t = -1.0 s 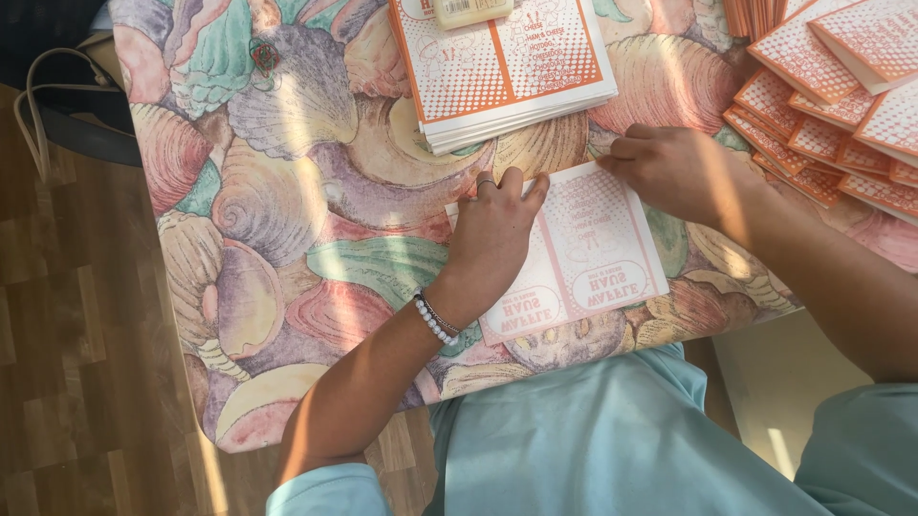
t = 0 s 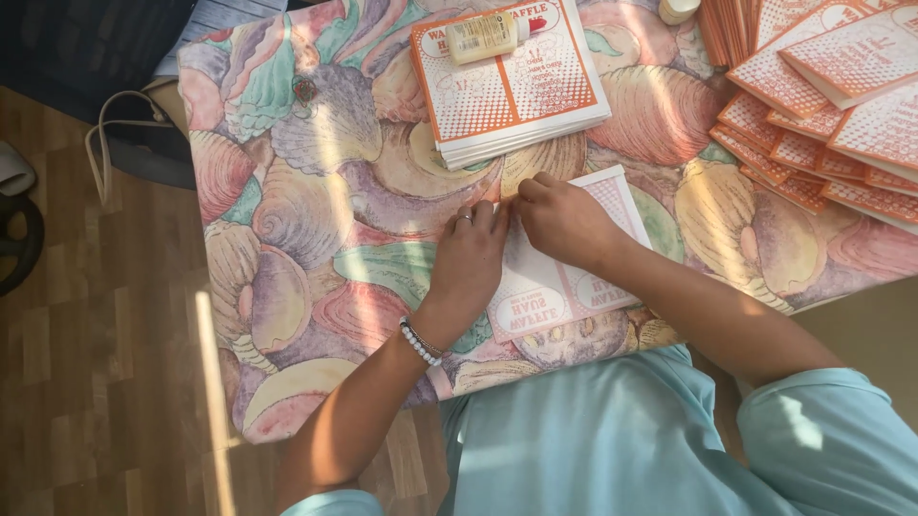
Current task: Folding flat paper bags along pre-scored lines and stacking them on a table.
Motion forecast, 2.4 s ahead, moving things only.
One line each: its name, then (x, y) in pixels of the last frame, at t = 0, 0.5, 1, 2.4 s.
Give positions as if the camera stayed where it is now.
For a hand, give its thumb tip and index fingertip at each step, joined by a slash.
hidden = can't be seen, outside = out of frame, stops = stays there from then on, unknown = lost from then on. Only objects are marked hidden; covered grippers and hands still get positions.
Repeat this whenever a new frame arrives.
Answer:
white printed waffle bag sheet: (556, 258) (561, 257) (563, 260) (570, 227)
left hand: (487, 234)/(502, 209) (507, 221)/(513, 198) (572, 219)/(569, 191) (510, 227)/(505, 209)
right hand: (529, 213)/(526, 213) (615, 179)/(603, 178) (682, 142)/(668, 118) (474, 136)/(482, 136)

